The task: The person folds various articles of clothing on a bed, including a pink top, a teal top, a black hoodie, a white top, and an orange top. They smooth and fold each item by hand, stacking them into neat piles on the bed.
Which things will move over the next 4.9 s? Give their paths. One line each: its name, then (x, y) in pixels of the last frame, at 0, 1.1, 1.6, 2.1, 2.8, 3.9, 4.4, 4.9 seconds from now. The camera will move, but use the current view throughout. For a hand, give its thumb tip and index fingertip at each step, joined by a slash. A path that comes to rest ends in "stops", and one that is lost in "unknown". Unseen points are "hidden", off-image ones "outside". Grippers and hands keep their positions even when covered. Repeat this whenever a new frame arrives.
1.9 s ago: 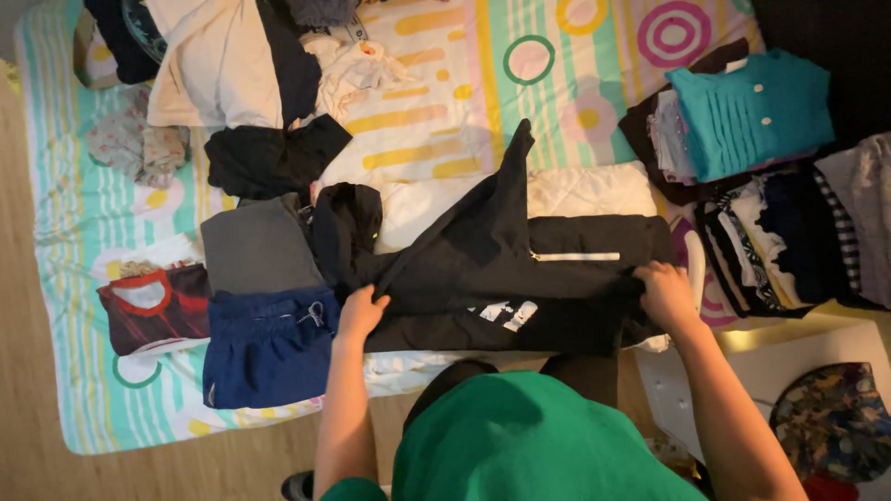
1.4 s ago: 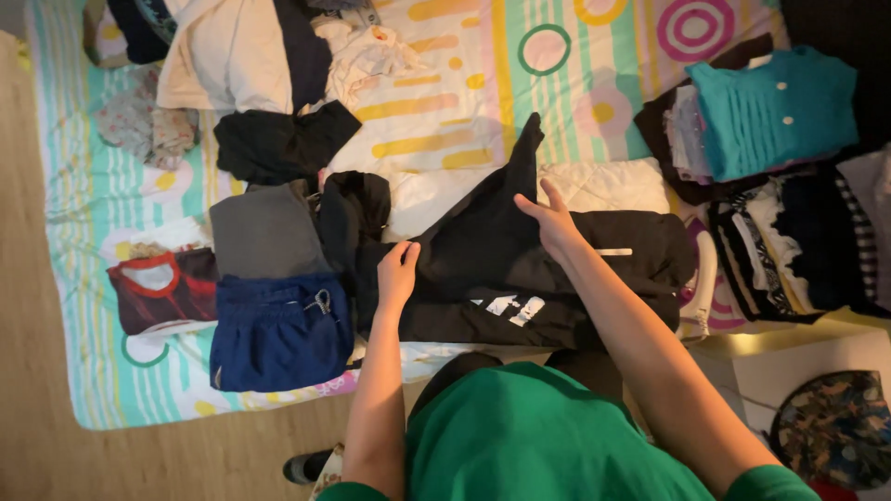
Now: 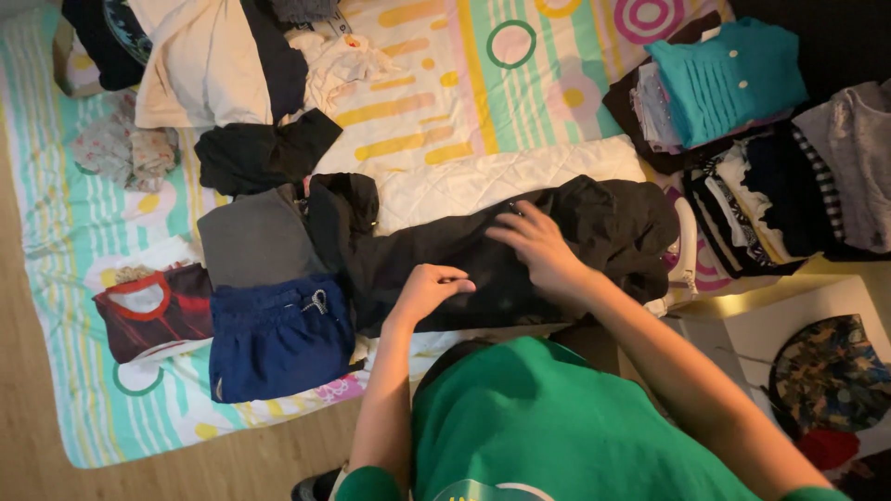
black hoodie with white zipper: (494, 264) (512, 256) (514, 241) (510, 243) (506, 253) (510, 250) (509, 248) (496, 253)
left hand: (469, 285)/(466, 278) (442, 218)/(421, 203) (444, 256)/(473, 220) (394, 246)/(408, 203) (445, 239)/(470, 222) (473, 304)/(463, 255) (448, 230)/(432, 205) (333, 231)/(316, 231)
right hand: (522, 256)/(492, 232) (617, 224)/(633, 211) (590, 227)/(603, 201) (573, 273)/(543, 231) (571, 263)/(557, 230) (543, 297)/(555, 244) (566, 231)/(576, 200) (564, 235)/(578, 202)

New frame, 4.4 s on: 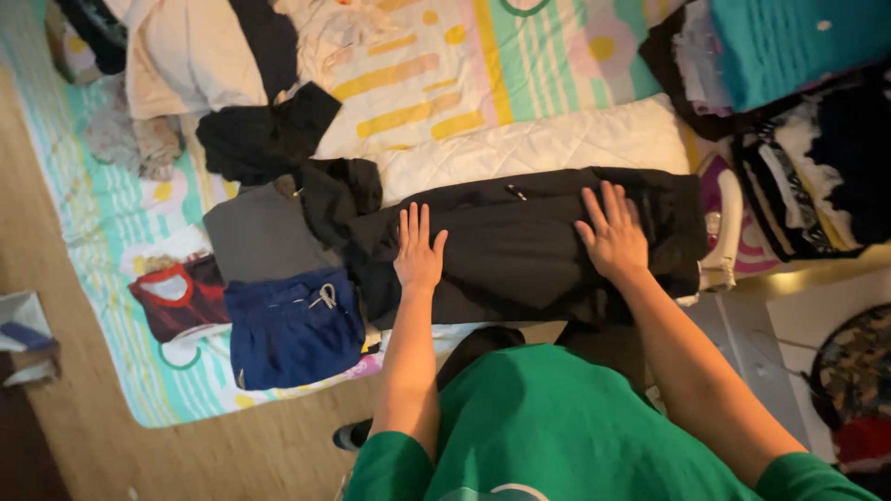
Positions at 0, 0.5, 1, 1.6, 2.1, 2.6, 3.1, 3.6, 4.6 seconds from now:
black hoodie with white zipper: (512, 248) (497, 258) (492, 270) (517, 286) (518, 296) (510, 294) (533, 262) (525, 271) (548, 267)
left hand: (445, 231)/(425, 204) (322, 247)/(305, 248) (281, 241)/(284, 245) (469, 311)/(465, 304) (391, 319)/(323, 279) (402, 318)/(387, 291) (387, 314)/(365, 301) (492, 336)/(451, 297) (457, 252)/(439, 224)
right hand: (577, 225)/(588, 188) (575, 229)/(591, 189) (545, 284)/(539, 248) (434, 324)/(428, 267) (429, 302)/(426, 302) (500, 252)/(494, 238) (558, 245)/(578, 232) (538, 257)/(531, 210) (526, 262)/(531, 224)

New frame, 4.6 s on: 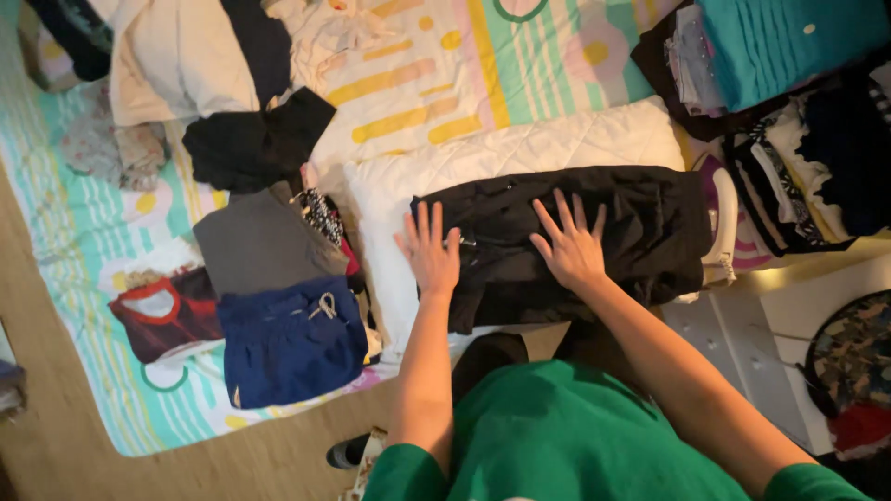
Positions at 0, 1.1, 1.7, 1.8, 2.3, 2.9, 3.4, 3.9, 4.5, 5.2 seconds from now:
black hoodie with white zipper: (554, 244) (565, 231) (507, 246) (491, 250) (475, 254) (468, 256) (485, 252) (497, 251) (500, 237) (512, 262)
left hand: (460, 232)/(441, 204) (560, 241)/(550, 194) (492, 218)/(497, 209) (432, 215)/(449, 205) (448, 245)/(419, 241) (418, 249)/(397, 253) (433, 242)/(430, 242) (484, 240)/(462, 212) (495, 227)/(480, 194) (534, 363)/(525, 302)
right hand: (532, 239)/(537, 200) (685, 217)/(682, 209) (551, 254)/(565, 204) (508, 271)/(530, 217) (505, 284)/(494, 259) (489, 295)/(489, 247) (522, 221)/(537, 204) (507, 222)/(511, 180) (496, 204)/(511, 159) (567, 333)/(550, 286)

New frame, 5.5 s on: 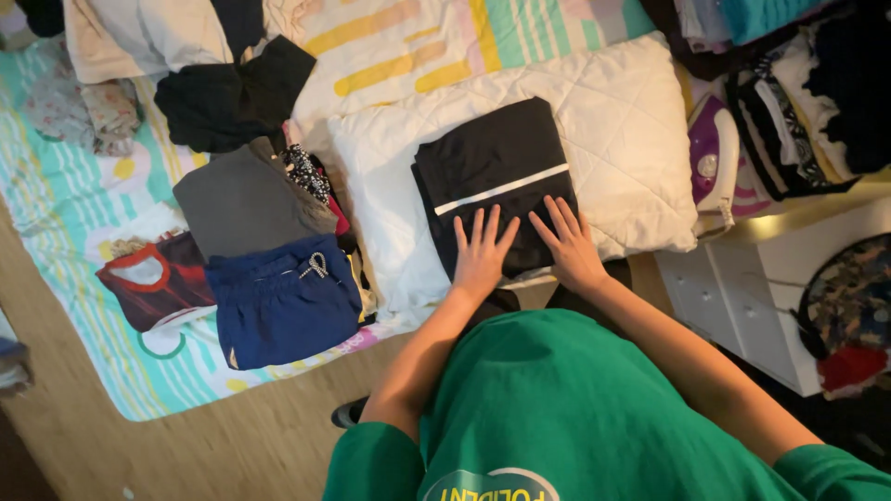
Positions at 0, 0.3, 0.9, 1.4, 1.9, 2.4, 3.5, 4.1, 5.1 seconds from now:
black hoodie with white zipper: (497, 191) (497, 191) (497, 191) (497, 191) (503, 200) (544, 199) outside outside outside
left hand: (498, 256)/(514, 219) (485, 269)/(510, 238) (488, 266)/(509, 242) (489, 268)/(511, 238) (468, 230)/(433, 226) (495, 222)/(480, 196) outside outside outside
right hand: (559, 254)/(535, 211) (560, 260)/(536, 221) (549, 263)/(530, 231) (538, 262)/(513, 225) (554, 209)/(567, 195) (591, 223)/(574, 212) outside outside outside

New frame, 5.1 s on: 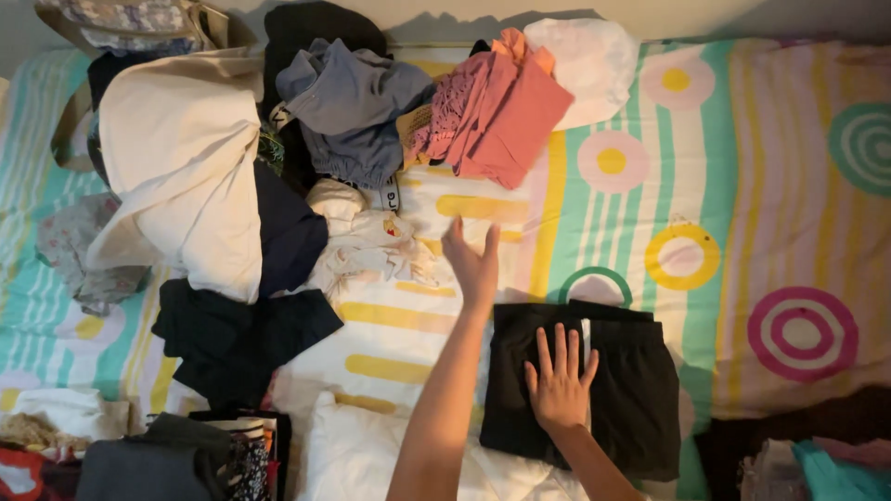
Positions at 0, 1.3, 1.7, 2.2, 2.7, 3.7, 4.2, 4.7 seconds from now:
pink top: (497, 118) (531, 410) (560, 482) (556, 385) (558, 407) (565, 379) (567, 397) (573, 441)
left hand: (496, 229)/(457, 217) (492, 467)/(494, 427) outside/(486, 485) (522, 441)/(499, 417) (532, 442)/(510, 435) (553, 376)/(524, 335) (528, 416)/(490, 389) (537, 420)/(508, 382)
right hand: (528, 366)/(544, 331) (570, 461)/(583, 415) outside/(667, 493) (644, 471)/(656, 452) outside/(636, 491) (574, 395)/(595, 360) (609, 432)/(644, 412) (579, 451)/(611, 423)

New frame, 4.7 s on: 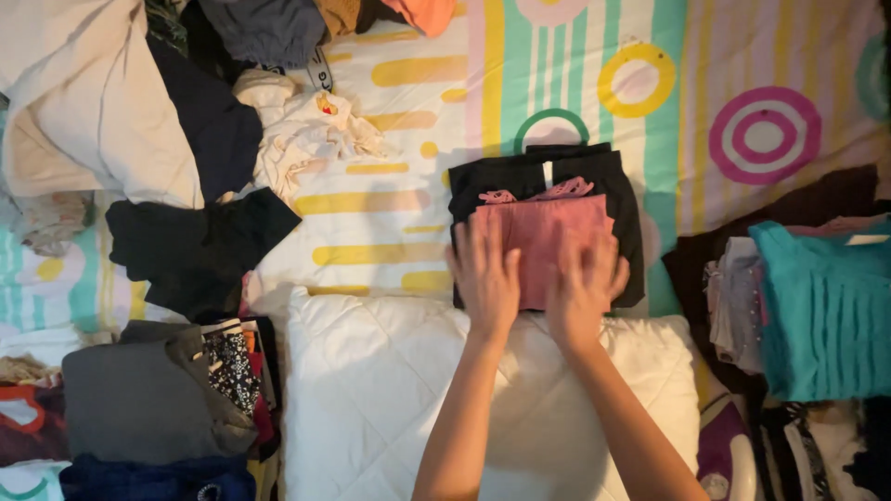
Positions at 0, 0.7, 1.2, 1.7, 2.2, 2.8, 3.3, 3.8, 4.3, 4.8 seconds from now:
pink top: (543, 248) (561, 264) stops
white top with small print: (306, 132) (306, 132) (298, 149) (362, 434) outside outside outside outside outside outside
left hand: (513, 249)/(481, 216) (430, 199)/(392, 185) (384, 193)/(374, 188) outside outside outside outside outside outside outside
right hand: (554, 269)/(577, 233) (530, 255)/(540, 220) (486, 243)/(490, 213) (450, 453)/(444, 398) outside outside outside outside outside outside

